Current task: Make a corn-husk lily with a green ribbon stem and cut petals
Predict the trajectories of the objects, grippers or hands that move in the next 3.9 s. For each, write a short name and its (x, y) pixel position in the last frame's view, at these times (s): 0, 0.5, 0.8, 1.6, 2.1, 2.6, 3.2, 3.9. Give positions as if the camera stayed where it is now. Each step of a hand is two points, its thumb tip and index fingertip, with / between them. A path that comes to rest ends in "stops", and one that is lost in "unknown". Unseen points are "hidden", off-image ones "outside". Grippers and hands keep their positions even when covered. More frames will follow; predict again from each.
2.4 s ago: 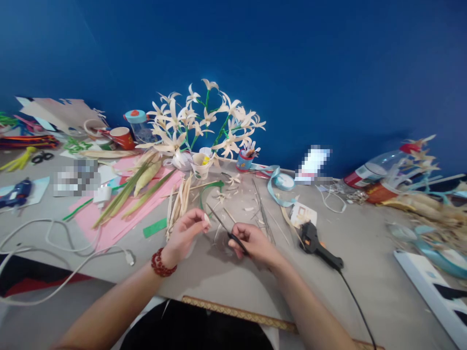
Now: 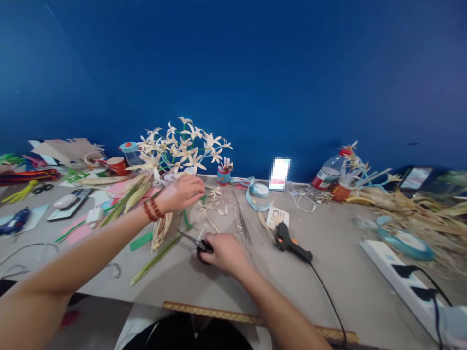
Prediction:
black-handled scissors: (198, 244) (221, 224) (252, 252) (255, 262) stops
pale corn-husk strip: hidden hidden hidden hidden hidden hidden (180, 215) (199, 229)
bundle of dried corn husks: (162, 230) (162, 230) (162, 230) (161, 217) (158, 219) (156, 220) (152, 212) (152, 212)
left hand: (202, 197)/(205, 198) (134, 236)/(139, 236) (132, 238)/(136, 240) (159, 226)/(161, 224) (149, 222)/(154, 218) (145, 227)/(145, 230) (166, 237)/(166, 238) (190, 234)/(188, 241)
right hand: (202, 253)/(208, 246) (220, 234)/(231, 236) (256, 261)/(264, 265) (235, 249)/(239, 252) (171, 222)/(173, 223) (161, 231)/(164, 223) (171, 232)/(173, 238) (199, 236)/(200, 242)

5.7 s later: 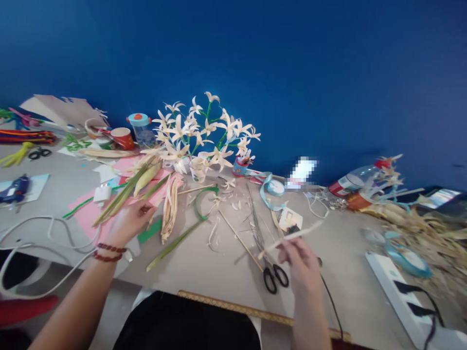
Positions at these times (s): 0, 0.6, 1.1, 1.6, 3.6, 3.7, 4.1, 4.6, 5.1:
pale corn-husk strip: (290, 238) (244, 232) (240, 238) (240, 232) (250, 239) (248, 239) (250, 235) (246, 241) (243, 245)
short flat green ribbon piece: (150, 231) (150, 231) (150, 231) (150, 231) hidden (189, 202) stops
left hand: (155, 209)/(151, 212) (228, 249)/(224, 257) (229, 251)/(225, 262) (229, 250)/(224, 255) unknown
right hand: (285, 241)/(285, 248) (232, 243)/(232, 251) (235, 249)/(235, 251) (232, 245)/(235, 253) (244, 246)/(243, 255) (242, 245)/(241, 253) (239, 243)/(241, 252) (238, 249)/(237, 242) (231, 247)/(233, 250)

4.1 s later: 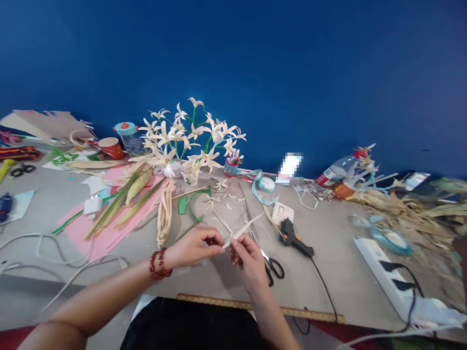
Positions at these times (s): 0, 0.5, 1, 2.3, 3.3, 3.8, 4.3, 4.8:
pale corn-husk strip: (242, 230) (237, 236) (236, 241) (241, 249) (239, 246) (245, 242) (247, 253) (241, 256)
left hand: (223, 249)/(222, 249) (216, 244)/(213, 252) (219, 246)/(218, 248) (218, 244)/(217, 254) (219, 243)/(223, 248) (216, 241)/(218, 245) (216, 243)/(216, 251) (220, 250)/(216, 260)
right hand: (232, 239)/(235, 248) (231, 245)/(230, 238) (225, 244)/(226, 247) (228, 245)/(227, 253) (226, 243)/(224, 249) (232, 241)/(231, 244) (224, 242)/(224, 246) (233, 254)/(231, 241)

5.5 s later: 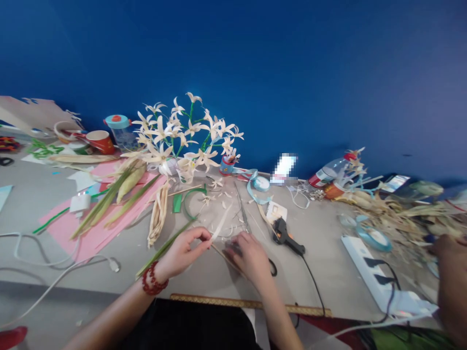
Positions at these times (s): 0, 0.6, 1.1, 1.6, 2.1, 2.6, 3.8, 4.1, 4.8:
pale corn-husk strip: (220, 225) (225, 222) (224, 230) (224, 232) (219, 237) (216, 248) (213, 245) (216, 244) (210, 256)
thin wooden stick: (228, 261) (219, 249) (209, 230) (211, 227) (210, 231) (226, 235) (202, 233) (202, 233) (229, 248)
left hand: (210, 242)/(210, 246) (208, 236)/(208, 238) (210, 238)/(210, 243) (211, 243)/(213, 246) (210, 243)/(208, 248) (203, 243)/(201, 248) (205, 246)/(205, 249) (204, 246)/(204, 249) (189, 245)/(189, 249)
right hand: (232, 248)/(234, 247) (232, 256)/(229, 254) (219, 242)/(217, 252) (218, 239)/(214, 254) (216, 241)/(217, 259) (232, 247)/(234, 270) (213, 250)/(211, 265) (212, 250)/(211, 264) (235, 262)/(240, 287)

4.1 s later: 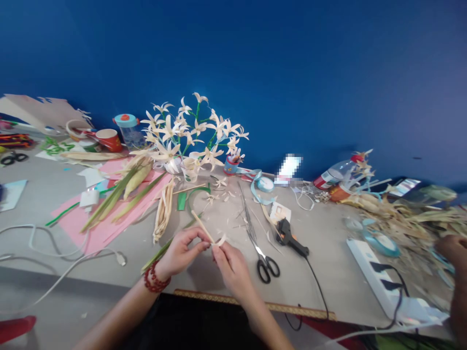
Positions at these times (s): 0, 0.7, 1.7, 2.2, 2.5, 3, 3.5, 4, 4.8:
pale corn-husk strip: (220, 241) (214, 253) (208, 220) (223, 239) (223, 242) (220, 251) (214, 224) (218, 220) (229, 217)
thin wooden stick: (206, 230) (233, 245) (229, 240) (211, 231) (213, 232) (239, 237) (275, 248) (271, 242) (272, 248)
left hand: (208, 243)/(207, 246) (193, 241)/(193, 246) (195, 229)/(197, 230) (206, 244)/(209, 246) (209, 246)/(211, 249) (199, 243)/(198, 247) (197, 230)/(197, 231) (206, 226)/(204, 227) (217, 222)/(216, 223)
right hand: (216, 247)/(215, 260) (238, 259)/(243, 283) (231, 245)/(227, 262) (216, 248)/(217, 260) (219, 243)/(221, 264) (244, 252)/(248, 282) (280, 252)/(276, 255) (273, 248)/(274, 246) (228, 223)/(227, 225)

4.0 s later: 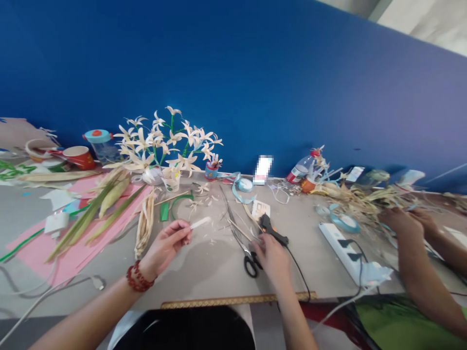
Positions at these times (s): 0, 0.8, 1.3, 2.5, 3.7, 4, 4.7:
black-handled scissors: (246, 252) (246, 252) (246, 252) (246, 252) (254, 250) (214, 263) (207, 259)
pale corn-husk strip: (201, 223) (211, 218) (205, 226) (191, 212) (184, 215) (184, 215) (191, 224)
left hand: (189, 229)/(187, 231) (199, 225)/(199, 225) (201, 234)/(203, 231) (192, 222)/(190, 224) (184, 219)/(182, 219) (184, 219)/(182, 220) (193, 225)/(189, 229)
right hand: (257, 243)/(258, 240) (210, 224)/(209, 227) (205, 236)/(202, 240) (213, 194)/(209, 194) (254, 266)/(249, 258) (207, 281)/(211, 277) (201, 268)/(206, 272)

